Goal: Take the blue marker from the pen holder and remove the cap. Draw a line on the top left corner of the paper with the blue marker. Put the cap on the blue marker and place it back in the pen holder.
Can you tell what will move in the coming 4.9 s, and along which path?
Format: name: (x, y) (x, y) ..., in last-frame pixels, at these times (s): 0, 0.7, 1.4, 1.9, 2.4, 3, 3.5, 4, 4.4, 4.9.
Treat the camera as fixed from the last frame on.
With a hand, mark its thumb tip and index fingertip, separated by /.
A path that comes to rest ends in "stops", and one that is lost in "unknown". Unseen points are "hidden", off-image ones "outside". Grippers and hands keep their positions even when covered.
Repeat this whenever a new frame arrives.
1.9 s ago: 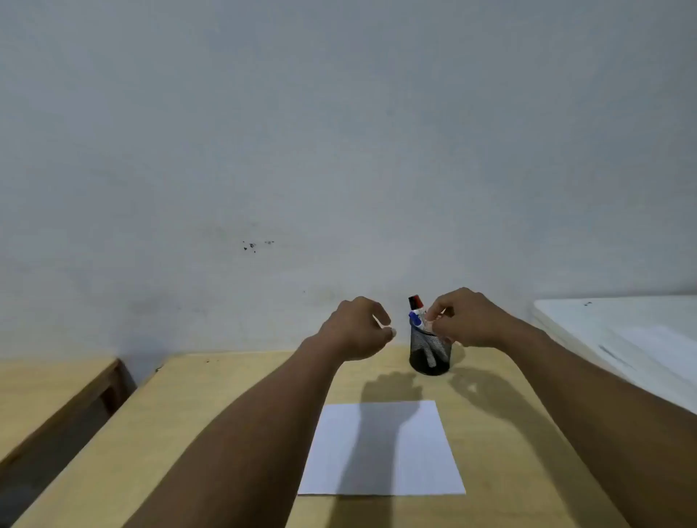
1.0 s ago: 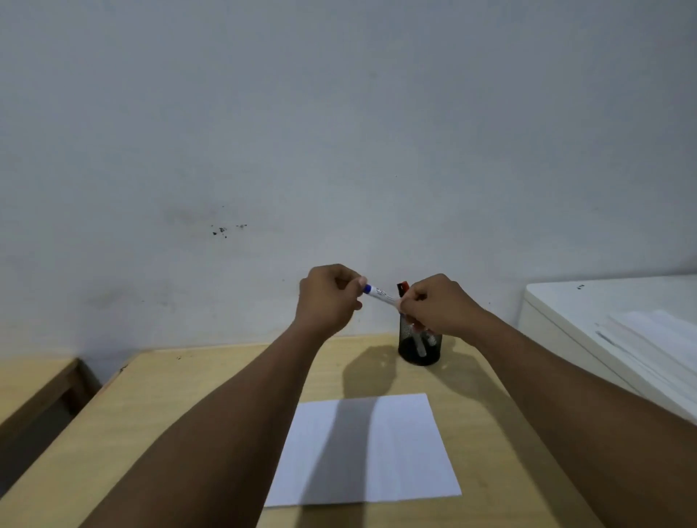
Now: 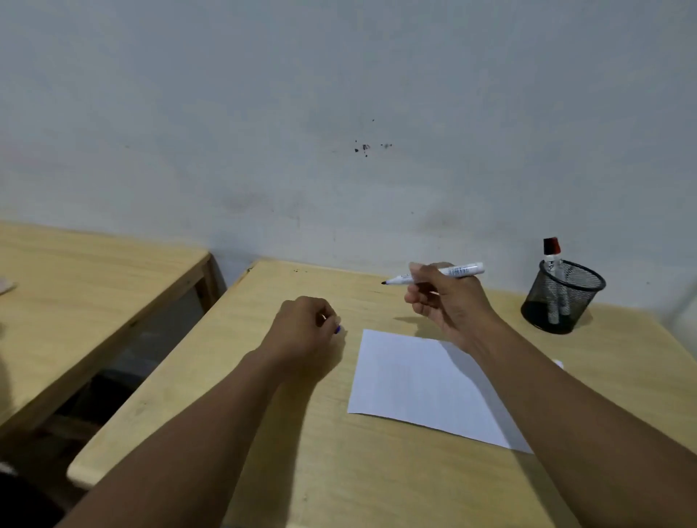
blue marker with white barrel: (435, 274) (412, 311) (411, 315) (406, 318) (402, 319) (456, 274) (538, 250) (517, 249) (565, 274) (561, 289)
blue marker cap: (338, 329) (344, 325) (338, 323) (340, 325) (339, 326) (350, 287) (464, 251) (471, 246) (556, 250) (551, 264)
left hand: (332, 318)/(335, 329) (355, 315)/(345, 326) (352, 310)/(339, 327) (367, 355)/(349, 304) (367, 354)/(348, 308) (361, 293)/(359, 290) (462, 240)/(459, 251) (475, 232)/(470, 247) (574, 233)/(553, 246) (557, 239)/(553, 243)
right hand: (410, 271)/(417, 277) (382, 312)/(382, 315) (380, 315)/(380, 318) (373, 324)/(375, 326) (371, 329)/(376, 329) (434, 272)/(425, 273) (516, 245)/(513, 250) (519, 255)/(524, 281) (608, 255)/(618, 266) (613, 243)/(614, 248)

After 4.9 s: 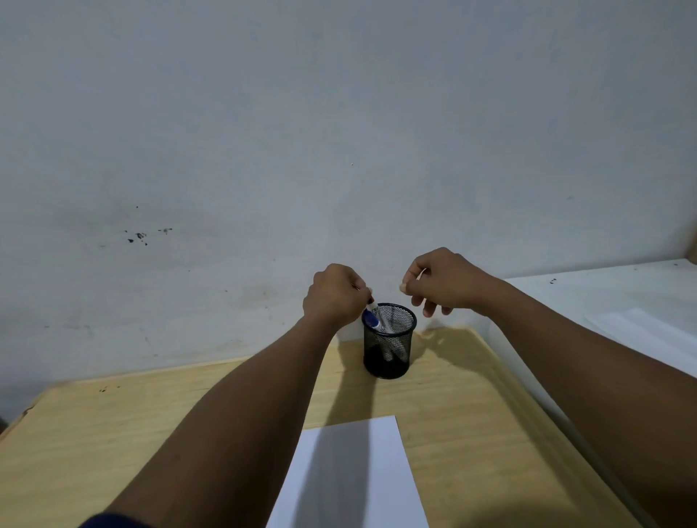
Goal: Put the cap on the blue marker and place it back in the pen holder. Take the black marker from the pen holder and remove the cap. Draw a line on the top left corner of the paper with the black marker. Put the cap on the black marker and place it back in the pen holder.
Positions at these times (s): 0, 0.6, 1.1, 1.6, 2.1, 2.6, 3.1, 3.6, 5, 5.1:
black marker with white barrel: (380, 329) (244, 305) (194, 366) (238, 401) (233, 419) (254, 391) (300, 306) (363, 288) (388, 335) (388, 335)
black marker cap: (369, 299) (184, 300) (79, 426) (138, 462) (141, 462) (139, 464) (213, 346) (307, 313) (373, 316) (373, 316)
red marker with white barrel: (364, 329) (364, 329) (364, 329) (364, 329) (364, 329) (364, 329) hidden hidden hidden (382, 332)
left hand: (367, 289)/(366, 293) (180, 293)/(197, 302) (72, 417)/(76, 438) (152, 455)/(151, 451) (179, 476)/(158, 440) (152, 468)/(150, 466) (205, 350)/(210, 349) (301, 313)/(302, 321) (364, 316)/(366, 312) (363, 315)/(364, 314)
right hand: (405, 288)/(410, 291) (225, 292)/(230, 343) (175, 370)/(172, 375) (201, 421)/(199, 428) (186, 451)/(191, 451) (210, 413)/(206, 418) (272, 317)/(261, 323) (334, 295)/(326, 305) (410, 299)/(405, 305) (409, 299)/(404, 305)

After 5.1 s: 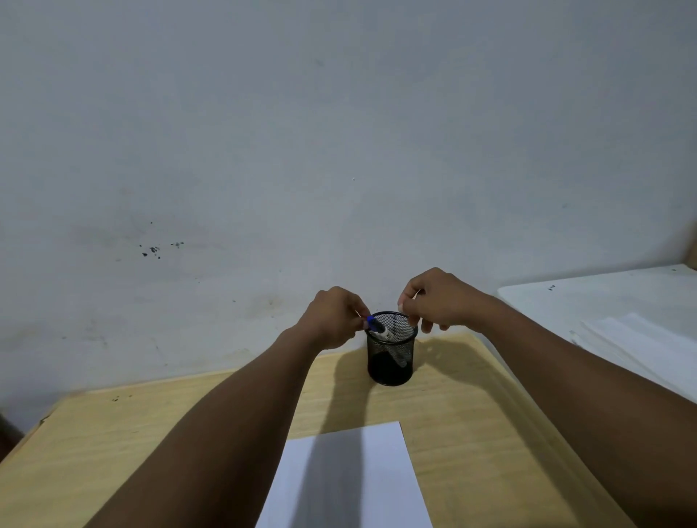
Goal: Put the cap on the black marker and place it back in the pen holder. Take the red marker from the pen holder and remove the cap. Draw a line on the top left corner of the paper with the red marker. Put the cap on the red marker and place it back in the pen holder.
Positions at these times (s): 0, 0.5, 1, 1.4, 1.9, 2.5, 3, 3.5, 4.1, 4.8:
red marker with white barrel: (384, 339) (323, 282) (213, 369) (224, 401) (240, 421) (241, 422) (298, 324) (365, 303) (356, 290) (386, 343)
red marker cap: (364, 322) (291, 262) (165, 385) (159, 429) (153, 480) (160, 473) (225, 361) (311, 325) (322, 295) hidden
left hand: (366, 323)/(367, 322) (281, 250)/(285, 264) (149, 386)/(151, 398) (120, 486)/(126, 488) (182, 495)/(162, 471) (172, 486)/(163, 474) (220, 363)/(222, 366) (308, 327)/(311, 330) (324, 295)/(320, 301) (383, 325)/(371, 297)
right hand: (410, 307)/(405, 312) (323, 293)/(341, 317) (202, 354)/(206, 373) (197, 412)/(199, 412) (212, 443)/(210, 447) (212, 445)/(210, 450) (280, 330)/(271, 337) (342, 303)/(334, 311) (368, 271)/(380, 299) (410, 302)/(415, 307)

